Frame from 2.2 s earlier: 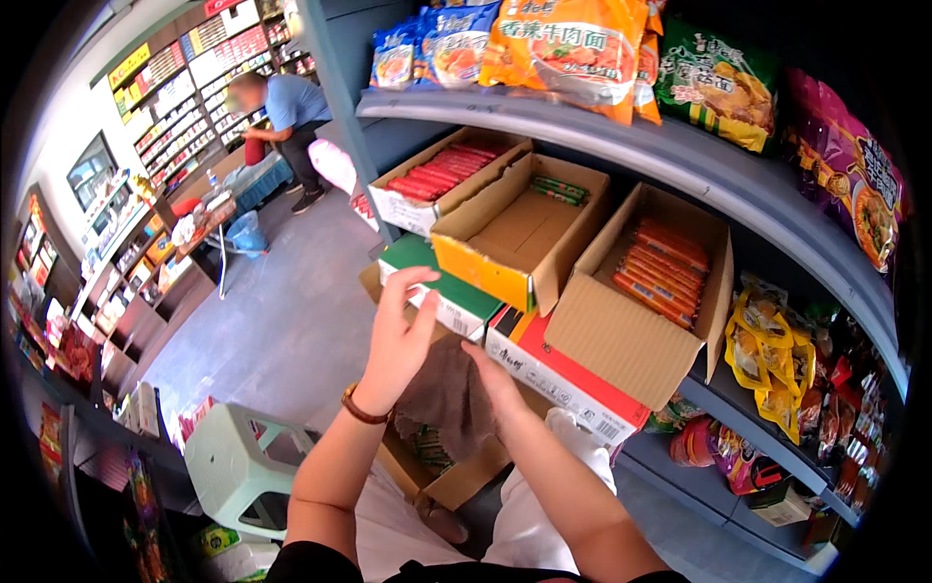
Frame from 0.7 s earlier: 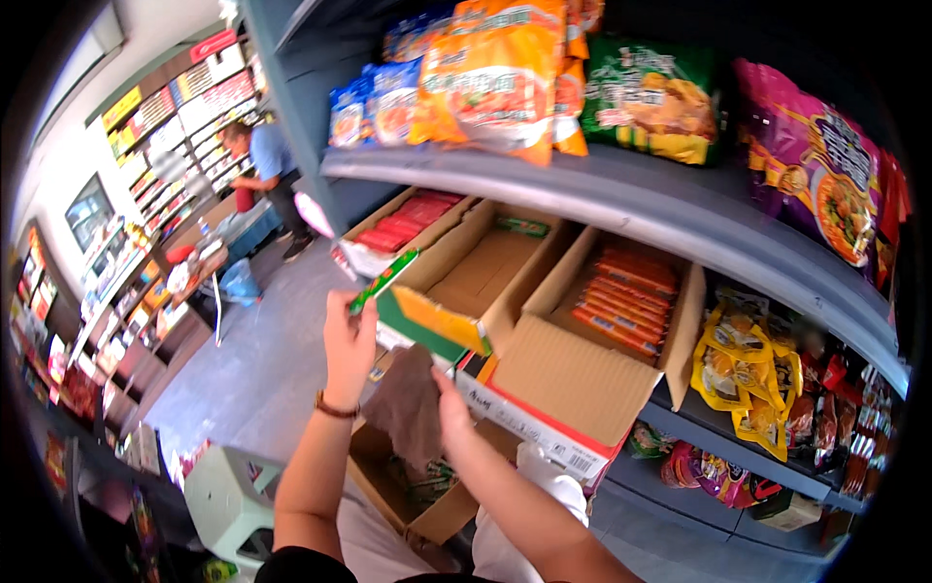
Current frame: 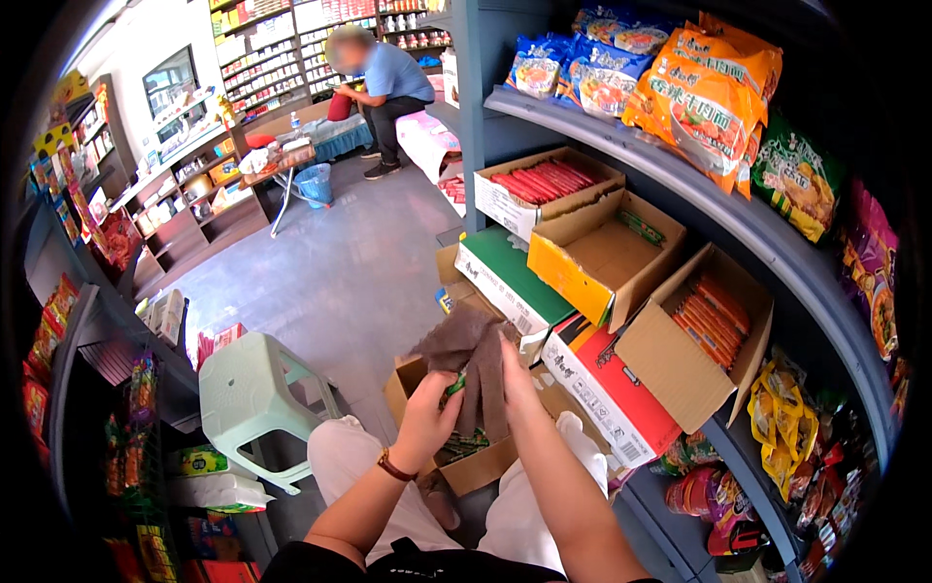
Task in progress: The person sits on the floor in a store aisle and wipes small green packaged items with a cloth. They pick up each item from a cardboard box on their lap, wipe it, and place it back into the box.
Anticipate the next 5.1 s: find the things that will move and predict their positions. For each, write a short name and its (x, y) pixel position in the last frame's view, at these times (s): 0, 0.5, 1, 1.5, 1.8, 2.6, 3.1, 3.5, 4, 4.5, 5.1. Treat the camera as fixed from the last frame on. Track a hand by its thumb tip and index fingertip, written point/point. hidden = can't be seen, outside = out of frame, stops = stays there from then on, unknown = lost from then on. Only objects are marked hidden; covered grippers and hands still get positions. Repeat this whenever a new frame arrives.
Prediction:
brown cloth: (472, 357) (451, 367) (470, 356) (456, 370) (480, 359) (505, 385) (494, 380) (497, 368) (500, 353) (504, 336) (458, 361)
green sausage stick: (456, 383) (480, 346) (482, 364) (490, 340) (491, 368) hidden hidden hidden hidden hidden hidden
green sausage stick: hidden hidden hidden hidden hidden hidden hidden hidden hidden (540, 299) (490, 350)
left hand: (459, 392)/(453, 382) (454, 382)/(456, 380) (465, 397)/(461, 386) (468, 387)/(462, 384) (477, 394)/(476, 397) (458, 358)/(453, 349) (639, 229)/(642, 223) (664, 221)/(663, 216) (642, 243)/(640, 243) (525, 321)/(527, 304) (233, 582)/outside
right hand: (501, 332)/(485, 332) (477, 349)/(465, 350) (505, 331)/(492, 337) (476, 348)/(475, 345) (506, 332)/(499, 329) (537, 347)/(526, 351) (518, 327)/(505, 336) (491, 334)/(481, 325) (492, 333)/(487, 320) (564, 312)/(516, 296) (488, 333)/(480, 331)

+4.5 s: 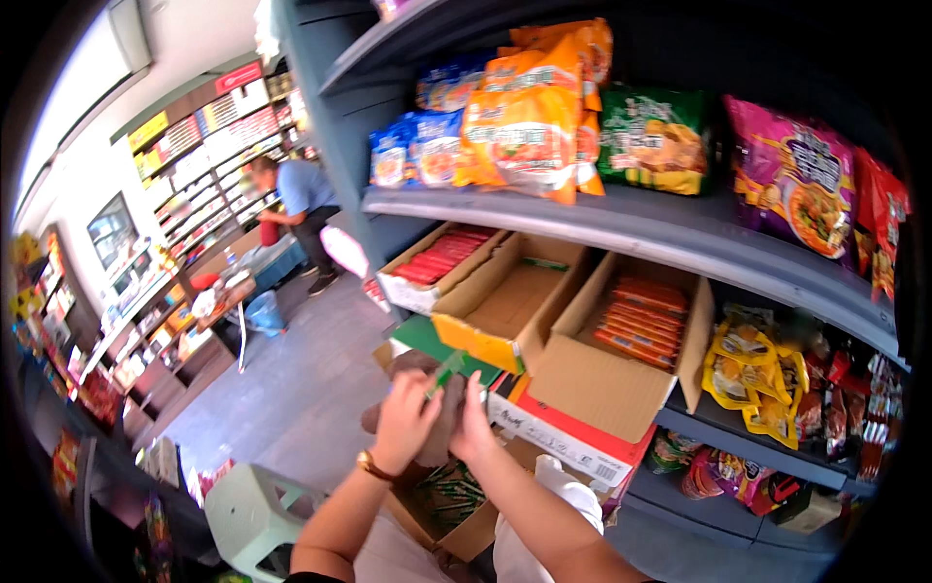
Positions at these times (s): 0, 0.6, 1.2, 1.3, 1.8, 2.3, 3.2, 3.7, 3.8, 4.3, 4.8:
brown cloth: (434, 412) (409, 445) (433, 449) (434, 451) (426, 439) (424, 453) (434, 459) (443, 458) (438, 474) (472, 501) (458, 451)
green sausage stick: (444, 373) (433, 428) (458, 428) (459, 429) (446, 429) (408, 433) (434, 435) (437, 432) (428, 424) (432, 457) hidden
left hand: (438, 396)/(433, 382) outside unknown
right hand: (479, 374)/(435, 374) (423, 413)/(420, 413) (443, 416)/(442, 413) (444, 417)/(442, 414) (438, 416)/(435, 415) (444, 412)/(426, 422) (432, 421)/(431, 424) (436, 417)/(437, 418) (416, 438)/(416, 437) (440, 460)/(460, 458) (452, 454)/(469, 456)

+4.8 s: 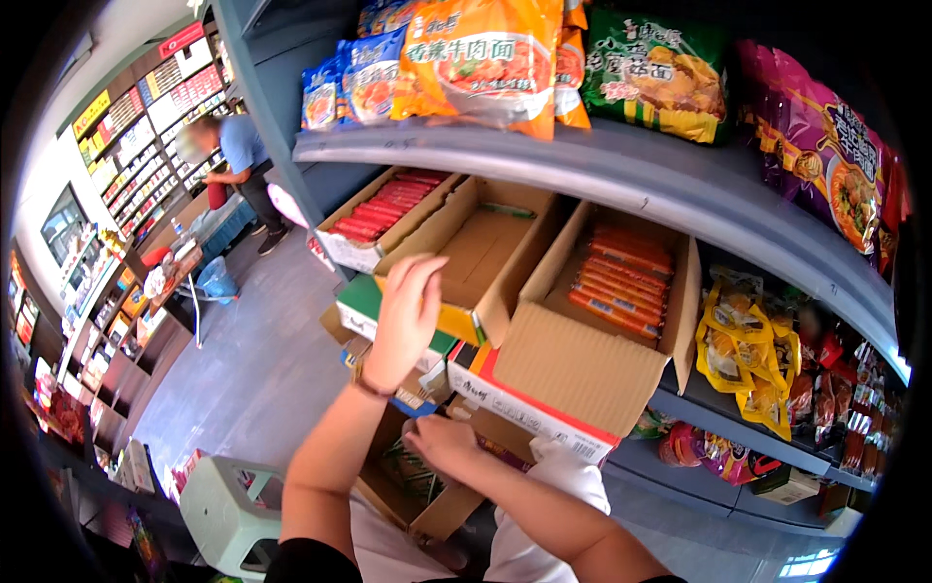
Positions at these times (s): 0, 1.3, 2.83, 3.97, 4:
brown cloth: (414, 433) (386, 386) (402, 461) (514, 383) (529, 384)
green sausage stick: (508, 210) (360, 308) (361, 411) (356, 495) (356, 496)
left hand: (436, 279)/(441, 260) (346, 349)/(335, 338) (364, 463)/(336, 452) (352, 482)/(366, 483) (353, 482)/(367, 483)
right hand: (408, 437)/(426, 437) (424, 359)/(399, 358) (367, 423)/(359, 424) (568, 361)/(567, 352) (584, 360)/(582, 351)

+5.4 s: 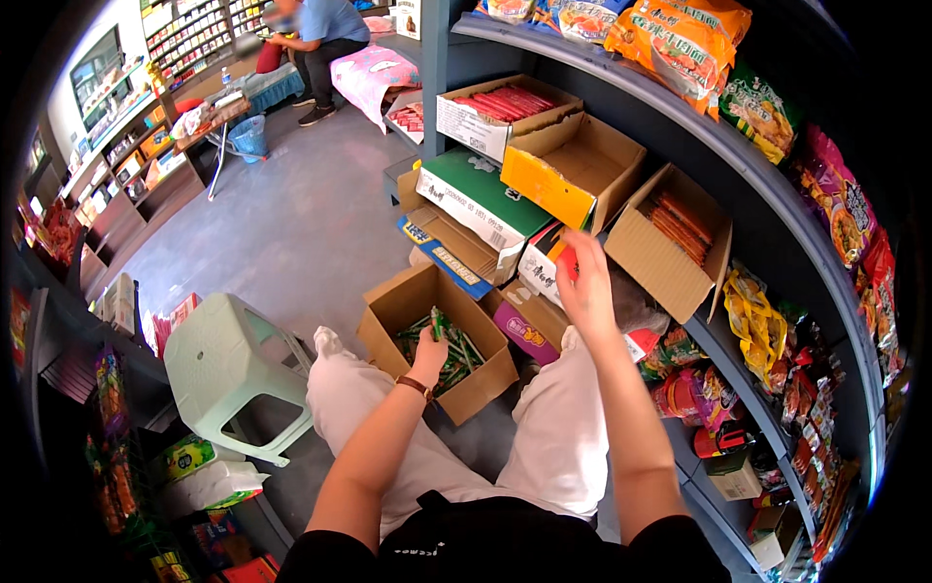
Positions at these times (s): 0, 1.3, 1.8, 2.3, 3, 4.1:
green sausage stick: (437, 326) hidden hidden (570, 164) stops
yellow cardboard box: (572, 171) (552, 185) (565, 177) (560, 182) (559, 183) (553, 189)
left hand: (444, 338)/(436, 327) (444, 243)/(460, 248) (446, 323)/(443, 320) (450, 361)/(427, 354) (463, 363)/(428, 359) (440, 358)/(412, 366)
right hand: (565, 265)/(568, 240) (549, 220)/(551, 214) (558, 217)/(559, 191) (564, 234)/(558, 212) (561, 255)/(555, 235) (566, 247)/(558, 234)

